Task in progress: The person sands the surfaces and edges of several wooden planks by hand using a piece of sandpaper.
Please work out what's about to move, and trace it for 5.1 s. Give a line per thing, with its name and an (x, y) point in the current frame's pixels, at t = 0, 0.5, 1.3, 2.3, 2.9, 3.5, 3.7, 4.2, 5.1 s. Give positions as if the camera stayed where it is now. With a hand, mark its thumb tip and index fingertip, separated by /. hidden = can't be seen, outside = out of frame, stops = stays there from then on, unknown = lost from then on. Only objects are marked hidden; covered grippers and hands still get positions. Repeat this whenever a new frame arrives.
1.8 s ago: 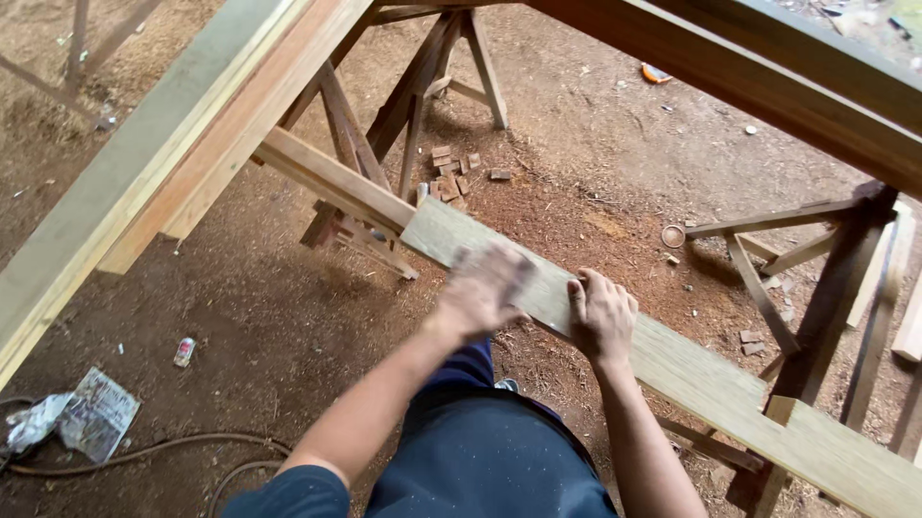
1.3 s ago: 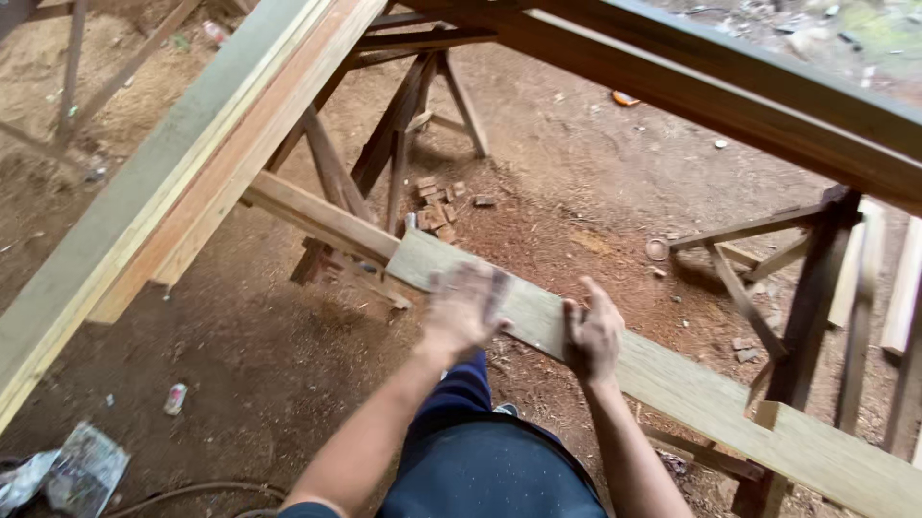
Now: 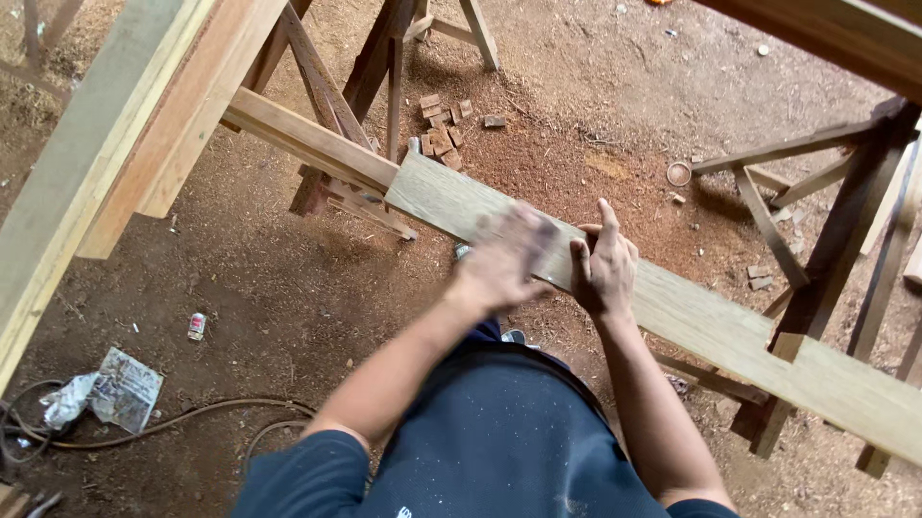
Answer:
dark piece of sandpaper: (536, 239) (469, 194) (434, 161) (426, 157) (582, 241) (588, 226) (608, 246) (702, 276) (573, 249)
left hand: (540, 273)/(523, 204) (501, 226)/(461, 170) (474, 191)/(429, 143) (425, 176)/(409, 139) (570, 257)/(577, 219) (522, 190)/(508, 158) (533, 186)/(512, 173) (557, 207)/(538, 195) (546, 200)/(539, 196)
right hand: (575, 233)/(603, 198) (568, 228)/(577, 213) (569, 232)/(585, 215) (565, 230)/(589, 213) (598, 225)/(604, 210) (546, 216)/(579, 182) (546, 202)/(581, 173) (662, 238)/(701, 228) (526, 224)/(584, 197)

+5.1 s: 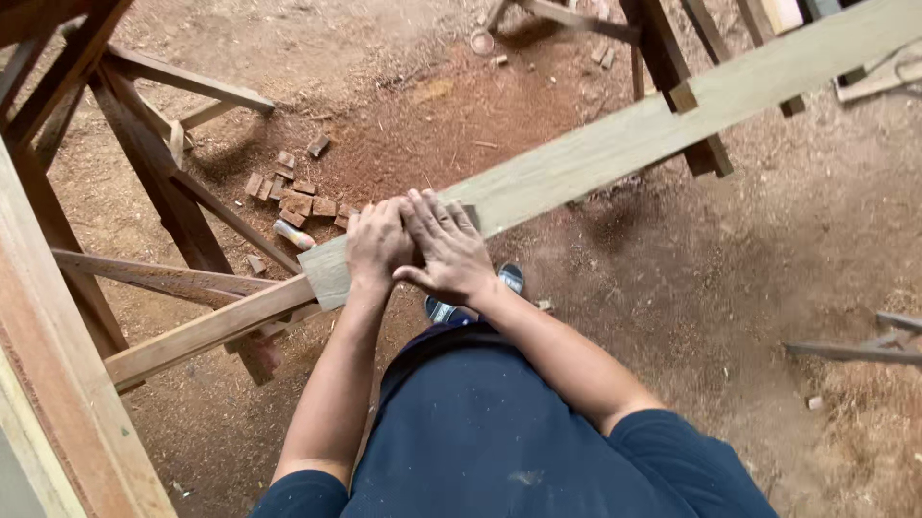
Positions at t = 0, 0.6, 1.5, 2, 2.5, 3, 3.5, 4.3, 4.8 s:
dark piece of sandpaper: (464, 223) (490, 222) (750, 107) (739, 96) (682, 105) (689, 119) (760, 64) (725, 96) (844, 37)
left hand: (411, 207)/(404, 206) (424, 212)/(419, 202) (561, 223)/(526, 153) (626, 205)/(599, 128) (650, 177)/(632, 107) (655, 175)/(639, 105) (679, 161)/(641, 83) (721, 156)/(699, 82) (710, 156)/(691, 88)
right hand: (415, 241)/(433, 180) (450, 257)/(466, 187) (683, 107)/(736, 62) (677, 116)/(711, 63) (656, 126)/(655, 93) (664, 134)/(661, 104) (751, 32)/(796, 0) (733, 96)/(726, 70) (815, 36)/outside

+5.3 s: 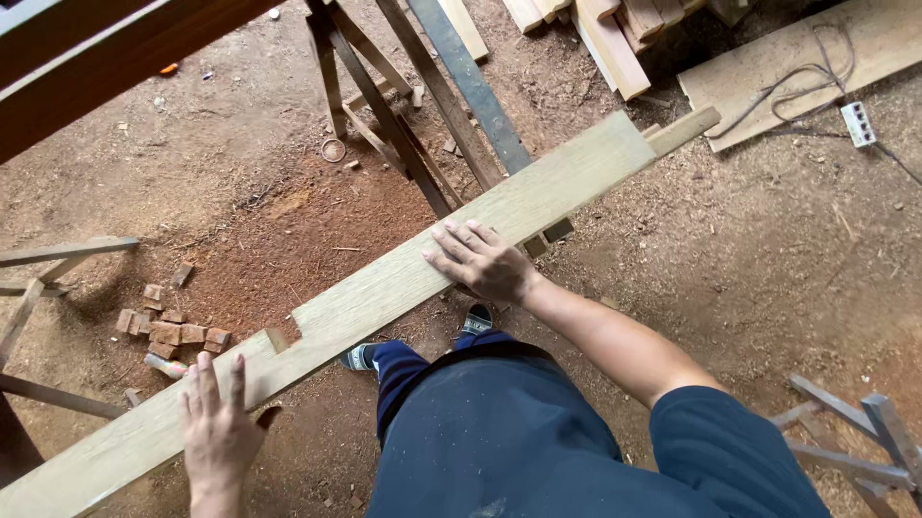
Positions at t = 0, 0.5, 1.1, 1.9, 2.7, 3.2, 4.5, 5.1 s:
long pale notched wooden plank: (291, 355) (299, 328) (289, 344) (278, 358) (306, 349) (318, 336) (310, 351) (313, 352)
dark piece of sandpaper: (468, 253) (473, 240) (498, 228) (586, 177) (502, 232) (537, 227) (594, 166) (506, 234)
left hand: (285, 406)/(240, 350) (242, 387)/(224, 349) (257, 390)/(237, 348) (429, 280)/(397, 256) (453, 306)/(409, 242) (452, 267)/(429, 255) (463, 277)/(426, 265) (446, 277)/(428, 264)
right hand: (446, 268)/(429, 247) (448, 248)/(447, 228) (475, 256)/(472, 216) (543, 156)/(564, 140) (471, 268)/(491, 196) (515, 265)/(525, 185) (536, 174)/(581, 147) (475, 271)/(489, 199)

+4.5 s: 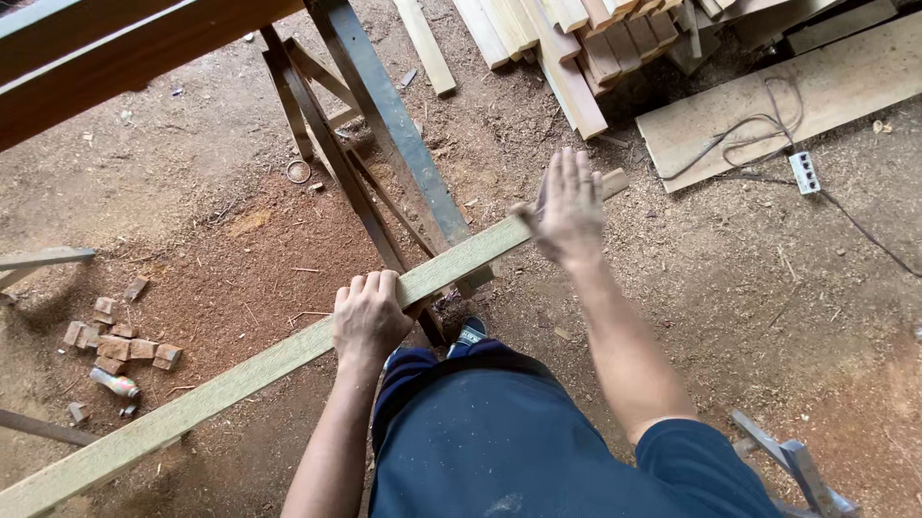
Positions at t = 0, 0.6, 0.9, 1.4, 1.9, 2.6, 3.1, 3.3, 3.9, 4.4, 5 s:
long pale notched wooden plank: (262, 370) (267, 370) (261, 363) (264, 361) (276, 363) (278, 348) (291, 343) (281, 356) (277, 372) (272, 349) (244, 345)
dark piece of sandpaper: (552, 197) (467, 258) (560, 209) (533, 218) (533, 199) (517, 229) (458, 252) (553, 187) (550, 193) (467, 234) (435, 244)
left hand: (426, 299)/(390, 286) (410, 298)/(392, 285) (431, 295)/(393, 280) (428, 284)/(394, 276) (438, 286)/(395, 279) (437, 283)/(392, 278) (424, 284)/(401, 269) (434, 284)/(404, 272) (440, 308)/(394, 248) (353, 343)/(292, 270) (284, 354)/(225, 306)
right hand: (497, 203)/(541, 179) (434, 294)/(453, 224) (510, 221)/(541, 178) (498, 228)/(519, 207) (488, 199)/(510, 174) (478, 246)/(518, 200) (437, 295)/(450, 219) (504, 205)/(543, 145) (513, 202)/(538, 150) (426, 252)/(458, 200) (390, 255)/(425, 200)

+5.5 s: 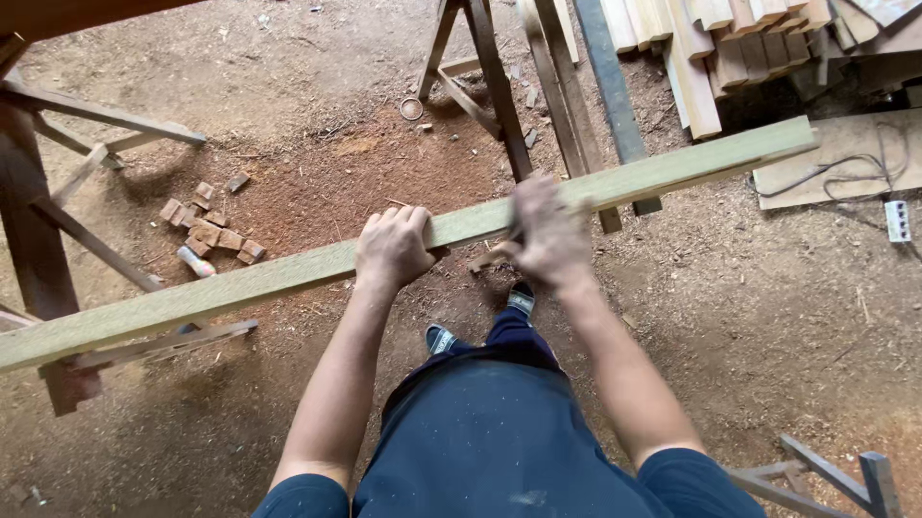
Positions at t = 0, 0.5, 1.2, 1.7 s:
long pale notched wooden plank: (411, 240) (402, 246) (408, 248) (431, 248)
dark piece of sandpaper: (526, 219) (492, 234) (625, 197) (638, 196)
left hand: (443, 252)/(419, 229) (440, 258)/(416, 230) (442, 261)/(420, 230) (448, 278)/(425, 229)
right hand: (496, 247)/(528, 176) (475, 263)/(494, 208) (595, 186)/(602, 194) (624, 185)/(627, 195)

